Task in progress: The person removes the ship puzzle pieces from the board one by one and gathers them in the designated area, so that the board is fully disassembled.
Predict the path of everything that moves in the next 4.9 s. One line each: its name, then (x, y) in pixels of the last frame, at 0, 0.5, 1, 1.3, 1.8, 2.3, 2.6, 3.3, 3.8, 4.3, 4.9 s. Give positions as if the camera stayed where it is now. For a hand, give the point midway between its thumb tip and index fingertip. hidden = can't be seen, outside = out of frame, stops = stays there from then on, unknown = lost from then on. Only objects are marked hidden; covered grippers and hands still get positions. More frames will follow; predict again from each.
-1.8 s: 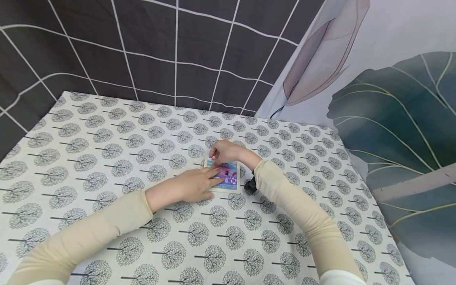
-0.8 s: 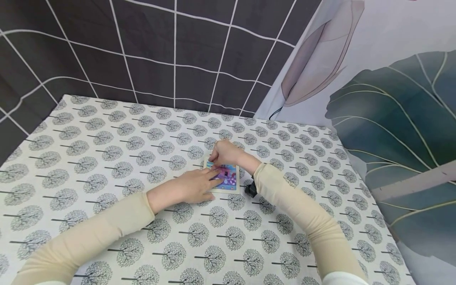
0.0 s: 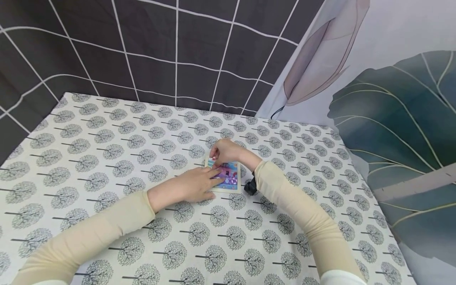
turquoise and white puzzle piece: (212, 162) (212, 162) (213, 161) (213, 163) (211, 163) (212, 163) (215, 162) (226, 163) (237, 163) (246, 165) (247, 164)
left hand: (222, 188) (223, 189) (225, 187) (220, 189) (213, 189) stops
right hand: (214, 164) (216, 163) (216, 163) (215, 164) (213, 163) (214, 161) (218, 161) (231, 162) (240, 163) (247, 165) (248, 165)

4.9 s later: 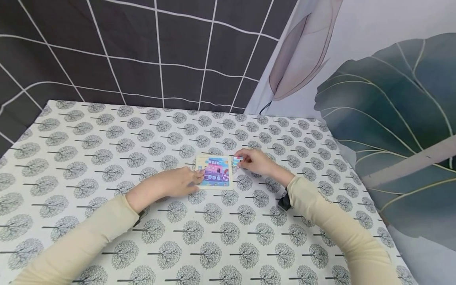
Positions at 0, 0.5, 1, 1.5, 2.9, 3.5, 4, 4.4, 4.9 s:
left hand: (204, 185) (203, 184) (203, 185) (204, 185) (205, 185) (203, 182) (222, 181) stops
right hand: (238, 161) (237, 161) (239, 161) (239, 161) (210, 160) (209, 164) stops

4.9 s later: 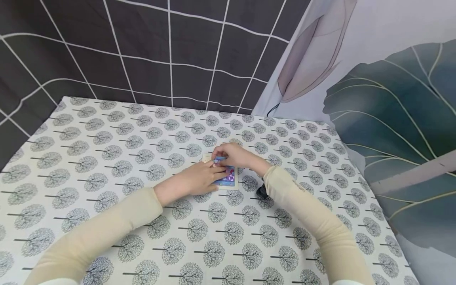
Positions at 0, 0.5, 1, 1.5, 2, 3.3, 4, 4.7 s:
blue puzzle piece with ship windows: (219, 159) (220, 159) (222, 156) (230, 156) (240, 157) (258, 160) stops
right hand: (217, 164) (219, 162) (222, 156) (231, 156) (242, 157) (261, 160) stops

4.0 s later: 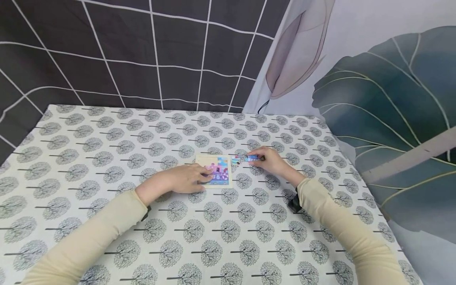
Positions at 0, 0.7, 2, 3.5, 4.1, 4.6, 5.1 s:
light blue sky puzzle piece: (222, 161) (222, 161) (222, 161) (221, 161) (221, 160) (225, 155) (240, 151)
right hand: (252, 160) (251, 160) (228, 152) (222, 164) (221, 162) (224, 157) (239, 152)

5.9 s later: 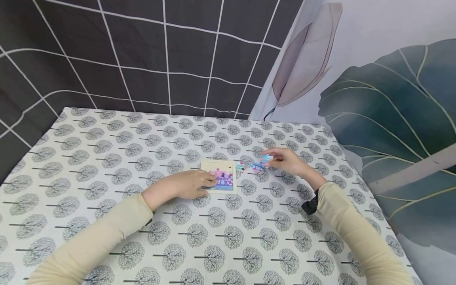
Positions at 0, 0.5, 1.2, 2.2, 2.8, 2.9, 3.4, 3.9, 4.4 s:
right hand: (267, 159) (274, 163) (271, 167) (271, 166) (271, 166) (271, 166) (273, 163) (266, 153) (246, 152)

